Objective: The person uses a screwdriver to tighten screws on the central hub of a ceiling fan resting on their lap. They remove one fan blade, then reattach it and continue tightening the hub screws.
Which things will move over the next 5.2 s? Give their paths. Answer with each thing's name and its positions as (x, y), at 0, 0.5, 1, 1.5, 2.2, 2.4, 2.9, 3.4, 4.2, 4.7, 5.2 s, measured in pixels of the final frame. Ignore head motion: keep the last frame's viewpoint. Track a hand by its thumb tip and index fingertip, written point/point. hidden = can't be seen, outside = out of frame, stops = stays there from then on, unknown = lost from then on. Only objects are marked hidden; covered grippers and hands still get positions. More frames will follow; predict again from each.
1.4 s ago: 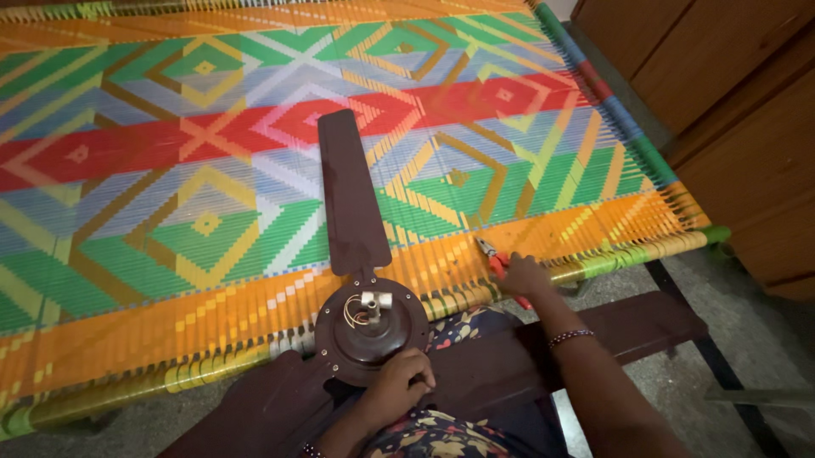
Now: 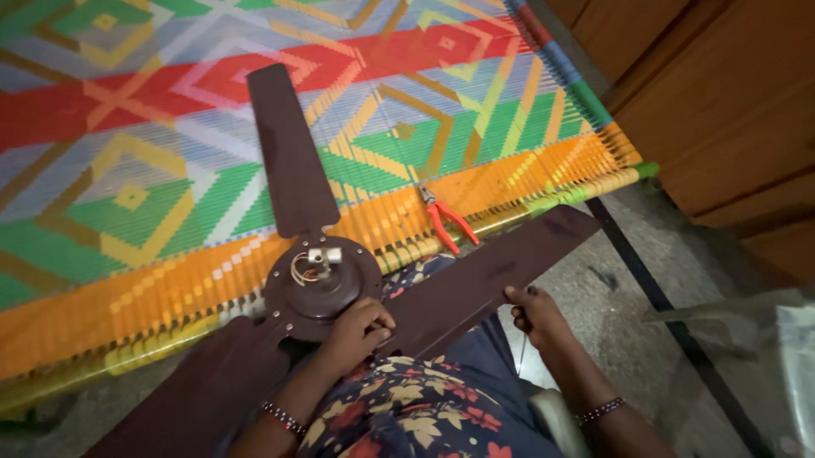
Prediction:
brown ceiling fan with two attached blades: (322, 285) (322, 285) (322, 285) (322, 285) (322, 285) (322, 285) (316, 282) (315, 286) (323, 283) (336, 291) (347, 298)
loose brown fan blade: (484, 282) (492, 203) (422, 214) (470, 171) (476, 189) (470, 190) (453, 195) stops
black-handled screwdriver: (526, 326) (527, 259) (489, 284) hidden hidden hidden hidden (439, 243) (344, 274) (335, 284) (342, 289)
left hand: (385, 334)/(388, 326) (395, 308)/(389, 275) (412, 299)/(418, 279) (365, 286)/(373, 279) (258, 292)/(261, 285) (260, 292)/(263, 284) (263, 297)/(267, 289) (251, 308)/(252, 294) (257, 310)/(266, 307) (281, 313)/(283, 309) (283, 310)/(284, 313)
right hand: (511, 289)/(512, 292) (513, 222)/(518, 220) (465, 272)/(462, 263) (518, 219)/(516, 209) (522, 213)/(517, 205) (519, 215)/(516, 203) (531, 223)/(532, 208) (434, 259)/(427, 243) (348, 275)/(346, 255) (338, 285)/(338, 267) (344, 288)/(344, 271)

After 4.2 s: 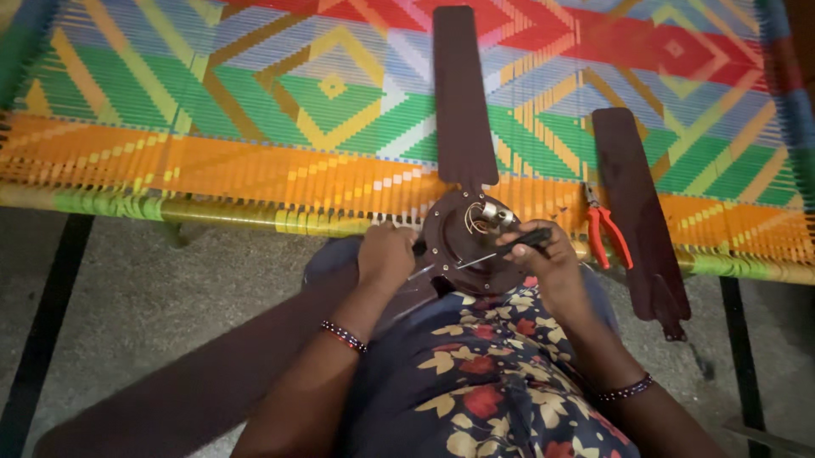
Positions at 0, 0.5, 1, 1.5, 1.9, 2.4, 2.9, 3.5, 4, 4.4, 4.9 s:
brown ceiling fan with two attached blades: (475, 243) (485, 255) (492, 267) stops
black-handled screwdriver: (512, 246) (499, 250) (503, 258) (496, 263) (484, 258) (494, 261) (486, 258) (477, 258) (483, 259) stops
left hand: (408, 240)/(414, 240) (430, 252)/(430, 249) (431, 250)/(428, 253) (432, 248)/(426, 252) (432, 249)/(428, 252) (433, 249)/(424, 254) (433, 249)/(423, 254) (434, 249)/(424, 253) (428, 238)/(416, 251) stops
right hand: (515, 248)/(522, 228) (502, 253)/(509, 237) (506, 259)/(512, 242) (491, 269)/(492, 258) (483, 269)/(476, 246) (513, 243)/(500, 227) (528, 210)/(512, 235) (481, 234)/(468, 255) (505, 231)/(477, 244) (484, 234)/(464, 254) (512, 225)/(499, 255)

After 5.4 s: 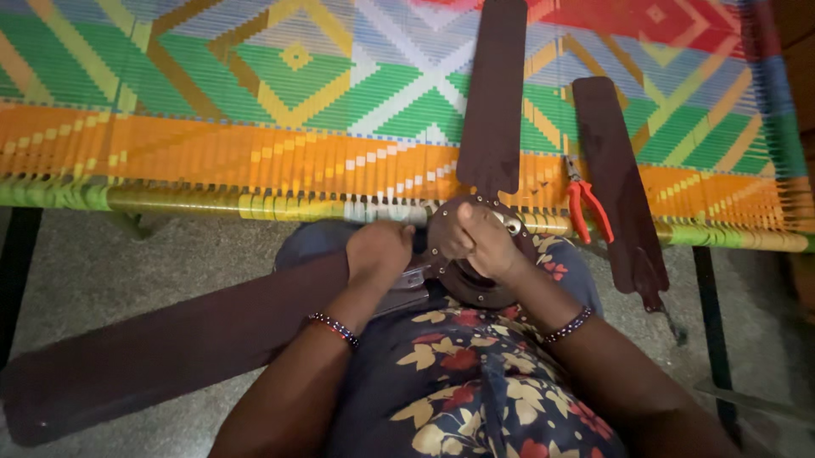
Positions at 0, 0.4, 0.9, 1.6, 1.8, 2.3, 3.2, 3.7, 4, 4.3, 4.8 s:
brown ceiling fan with two attached blades: (479, 251) (478, 251) (477, 251) (480, 254) (480, 254) (470, 254) (460, 244) (462, 242) (461, 242) (458, 238) (473, 242)
black-handled screwdriver: (457, 248) (477, 246) (473, 250) (469, 247) (469, 240) (454, 250) (440, 243) (434, 244) (424, 234) (416, 234) (425, 236)
left hand: (411, 227)/(401, 237) (412, 229)/(401, 238) (412, 230)/(402, 239) (460, 256)/(464, 241) (463, 257)/(466, 238) (455, 259)/(463, 251) (443, 250)/(447, 241) (448, 251)/(439, 239) (437, 242)/(433, 233) (435, 239)/(432, 223) (451, 250)/(436, 225)
right hand: (469, 204)/(469, 242) (488, 223)/(488, 220) (505, 223)/(492, 256) (490, 210)/(489, 176) (504, 210)/(501, 167) (513, 224)/(514, 221) (513, 216)/(509, 210) (516, 215)/(511, 213) (514, 216)/(509, 214) (512, 215)/(510, 211) (477, 232)/(475, 200)

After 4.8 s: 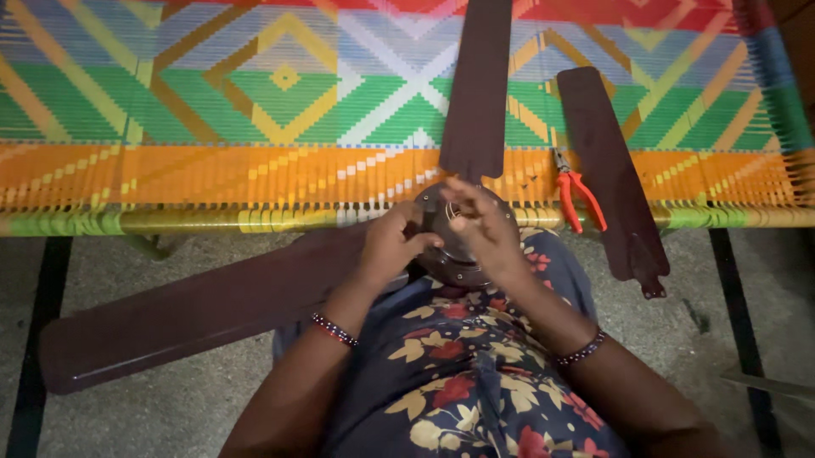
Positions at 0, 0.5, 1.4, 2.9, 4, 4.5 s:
black-handled screwdriver: (413, 230) (445, 225) (453, 237) (449, 240) (447, 242) (441, 213)
left hand: (439, 242)/(423, 219) (390, 215)/(385, 218) (387, 212)/(381, 221) (388, 212)/(383, 217) stops
right hand: (457, 221)/(455, 191) (467, 182)/(464, 217) (450, 229)/(467, 226) (459, 250)/(458, 241) (460, 259)/(443, 246) (456, 219)/(446, 212)

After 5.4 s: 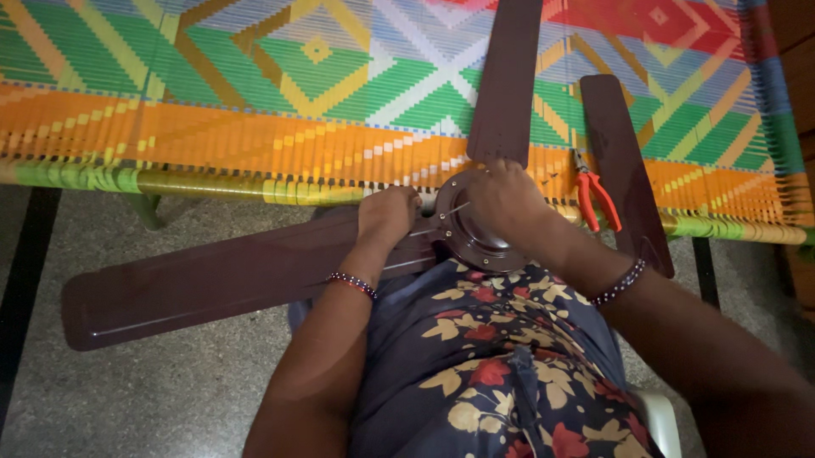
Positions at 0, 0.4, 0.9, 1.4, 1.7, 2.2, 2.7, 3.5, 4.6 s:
brown ceiling fan with two attached blades: (488, 220) (487, 219) (490, 221) (488, 222) (478, 226) stops
black-handled screwdriver: (474, 201) (467, 204) (446, 178) (439, 184) (439, 175) (429, 191) (448, 186) (424, 174) (431, 171)
left hand: (417, 200)/(414, 202) (414, 200)/(414, 202) (458, 201)/(461, 187) (456, 191)/(459, 174) (446, 173)/(455, 160) (435, 174)/(437, 192) (462, 195)/(467, 203) (440, 184)/(443, 164) (427, 164)/(444, 166)
right hand: (483, 201)/(487, 193) (473, 227)/(468, 215) (450, 197)/(440, 166) (542, 210)/(546, 202) (528, 214)/(535, 206) (524, 206)/(515, 213) (525, 207)/(515, 211) (522, 206)/(517, 204) (524, 206)/(518, 204)

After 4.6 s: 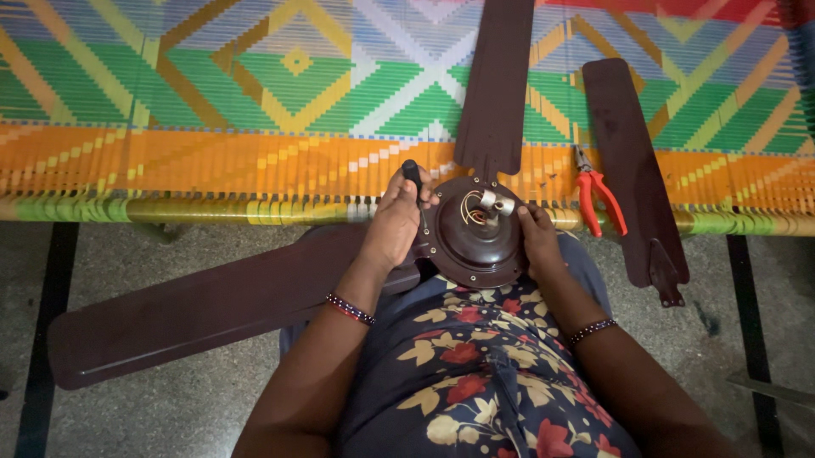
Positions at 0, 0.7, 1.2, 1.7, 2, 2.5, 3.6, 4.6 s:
black-handled screwdriver: (413, 186) (413, 187) (417, 190) (424, 193) (425, 197) (409, 198) (441, 200) (442, 197)
left hand: (407, 180)/(426, 180) (409, 181)/(428, 182) (413, 185)/(430, 188) (429, 205)/(441, 185) (432, 205)/(438, 197) (422, 201)/(422, 193) (455, 212)/(441, 198) (410, 215)/(413, 218)
right hand: (523, 210)/(519, 207) (522, 209)/(518, 205) (522, 209)/(517, 207) (522, 209)/(518, 206) (523, 209)/(518, 205) (527, 206)/(516, 204) (530, 201)/(539, 198) (451, 145)/(464, 182)

